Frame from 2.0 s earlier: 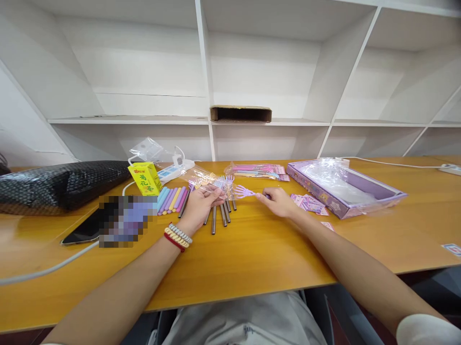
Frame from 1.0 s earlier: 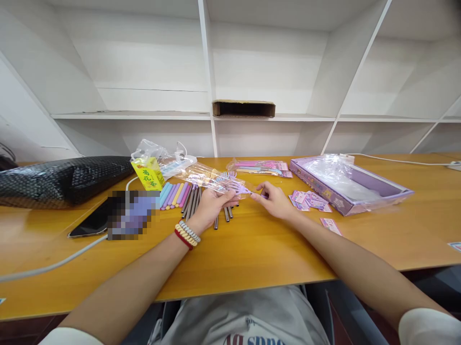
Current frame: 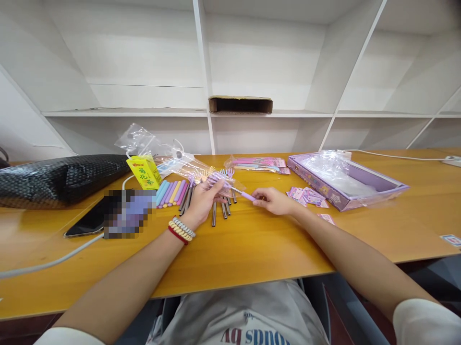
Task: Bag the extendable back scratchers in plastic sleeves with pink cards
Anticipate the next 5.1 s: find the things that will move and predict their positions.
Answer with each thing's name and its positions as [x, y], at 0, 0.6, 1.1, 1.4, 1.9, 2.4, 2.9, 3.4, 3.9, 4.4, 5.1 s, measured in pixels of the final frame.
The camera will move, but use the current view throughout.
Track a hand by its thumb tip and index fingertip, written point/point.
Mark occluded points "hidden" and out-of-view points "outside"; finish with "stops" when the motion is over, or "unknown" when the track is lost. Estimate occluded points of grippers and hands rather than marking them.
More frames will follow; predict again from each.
purple back scratcher: [237, 191] [231, 194] [233, 195] [231, 194] [229, 191] [234, 194] [231, 191] [233, 180] [232, 180] [231, 181] [224, 184]
clear plastic sleeve: [184, 167] [197, 170] [215, 175] [218, 174] [216, 171] [223, 168] [220, 171] [229, 174] [231, 182] [232, 187] [223, 181]
left hand: [225, 182]/[226, 184] [229, 185]/[230, 190] [238, 196]/[238, 201] [239, 195]/[236, 203] [237, 193]/[235, 202] [243, 204]/[240, 210] [242, 198]/[241, 205] [248, 210]/[244, 216] [248, 207]/[246, 209] [246, 208]/[241, 198] [237, 195]/[235, 189]
right hand: [253, 204]/[251, 203] [253, 225]/[242, 207] [251, 227]/[240, 200] [248, 230]/[239, 203] [247, 223]/[239, 191] [246, 222]/[238, 191] [247, 224]/[237, 191] [244, 219]/[239, 191] [241, 219]/[235, 198] [239, 216]/[236, 203] [246, 238]/[235, 204]

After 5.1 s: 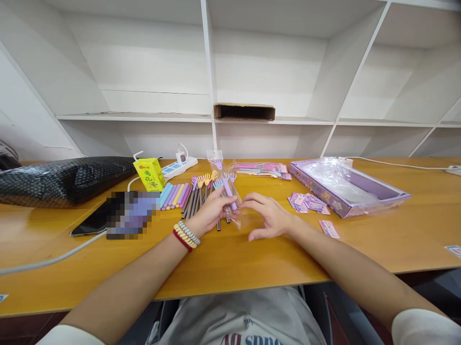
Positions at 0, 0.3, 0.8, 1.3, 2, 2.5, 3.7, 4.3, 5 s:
purple back scratcher: [227, 188] [235, 193] [244, 202] [249, 203] [248, 201] [248, 200] [253, 202] [256, 207] [255, 189]
clear plastic sleeve: [225, 185] [234, 192] [243, 199] [247, 200] [247, 198] [248, 198] [253, 199] [256, 202] [257, 181]
left hand: [239, 199]/[237, 193] [245, 206]/[244, 197] [246, 202]/[246, 205] [240, 228]/[250, 219] [251, 230]/[250, 229] [248, 218]/[252, 211] [247, 220]/[253, 220] [250, 221]/[248, 220] [257, 221]/[258, 211]
right hand: [247, 242]/[237, 207] [245, 227]/[241, 220] [248, 223]/[248, 224] [257, 228]/[260, 228] [253, 228]/[261, 228] [253, 221]/[255, 220] [253, 222]/[249, 214] [254, 232]/[254, 223] [254, 218]/[252, 217]

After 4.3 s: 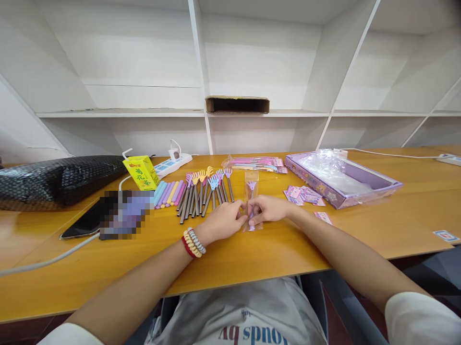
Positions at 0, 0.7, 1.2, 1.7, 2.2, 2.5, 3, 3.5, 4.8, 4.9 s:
purple back scratcher: [251, 202] [250, 184] [242, 171] [235, 166] [234, 168] [243, 170] [245, 177] stops
clear plastic sleeve: [251, 197] [252, 176] [241, 163] [232, 153] [231, 151] [243, 158] [247, 165] [249, 165] [248, 170] [249, 170]
left hand: [246, 216]/[244, 215] [252, 216]/[253, 206] [246, 207]/[243, 191] [243, 203]/[234, 189] [243, 205]/[236, 194] [244, 206]/[240, 193] [245, 207]/[237, 203] [245, 206]/[249, 199] [241, 204]/[237, 206] [240, 204]/[237, 205]
right hand: [250, 227]/[250, 218] [250, 213]/[248, 212] [246, 204]/[247, 183] [243, 200]/[250, 201] [244, 202]/[248, 200] [244, 202]/[252, 198] [243, 207]/[250, 214] [246, 203]/[253, 210] [243, 212]/[249, 216] [243, 213]/[249, 216]

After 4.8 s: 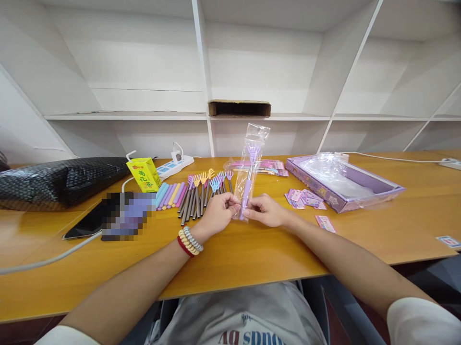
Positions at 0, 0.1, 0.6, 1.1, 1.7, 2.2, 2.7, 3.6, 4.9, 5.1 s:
purple back scratcher: [249, 182] [248, 182] [250, 183] [250, 183] [249, 184] [233, 180] [230, 177] [252, 191] [244, 191] [247, 190]
clear plastic sleeve: [250, 172] [250, 173] [252, 173] [250, 175] [248, 181] [231, 173] [227, 171] [253, 183] [243, 184] [246, 186]
left hand: [242, 206]/[239, 208] [241, 207]/[238, 208] [245, 208]/[242, 208] [247, 213]/[242, 210] [248, 213]/[240, 209] [237, 201]/[226, 201] [234, 201]/[223, 199] [243, 217]/[244, 214] [241, 211]/[238, 211] [243, 213]/[242, 214]
right hand: [244, 215]/[251, 218] [244, 216]/[250, 219] [245, 210]/[256, 217] [246, 212]/[255, 218] [245, 211]/[256, 217] [244, 209]/[256, 216] [245, 207]/[247, 211] [244, 218]/[248, 225] [244, 209]/[241, 208] [245, 205]/[243, 204]

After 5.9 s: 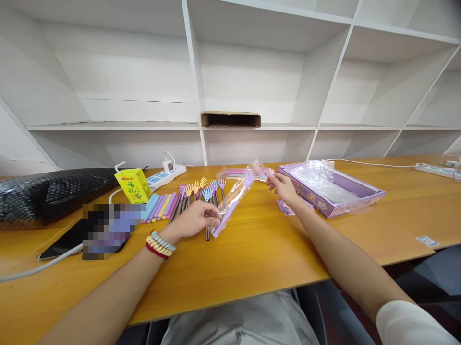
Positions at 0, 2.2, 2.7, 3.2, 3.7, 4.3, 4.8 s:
purple back scratcher: [235, 202] [240, 206] [241, 205] [241, 208] stops
clear plastic sleeve: [236, 196] [242, 201] stops
pink card: hidden [297, 204] [274, 179] [266, 178] [279, 173] stops
left hand: [223, 223]/[221, 224] [225, 222]/[229, 224] stops
right hand: [270, 178]/[267, 183] [289, 206]/[292, 200] [272, 184]/[276, 184] [267, 184]/[268, 185] [276, 175]/[282, 178] [275, 172]/[273, 172] [275, 171]/[274, 172]

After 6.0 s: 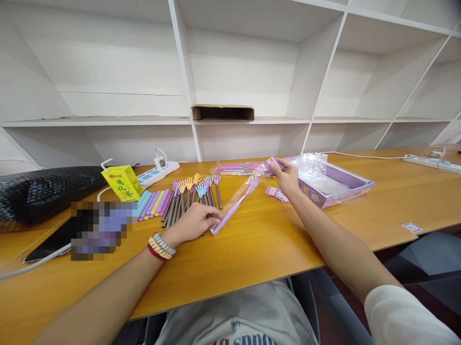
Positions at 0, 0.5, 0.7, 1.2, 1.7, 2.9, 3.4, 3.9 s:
pink card: [272, 165] [269, 169] [271, 169] [271, 167] hidden [266, 172] [271, 169] [264, 172]

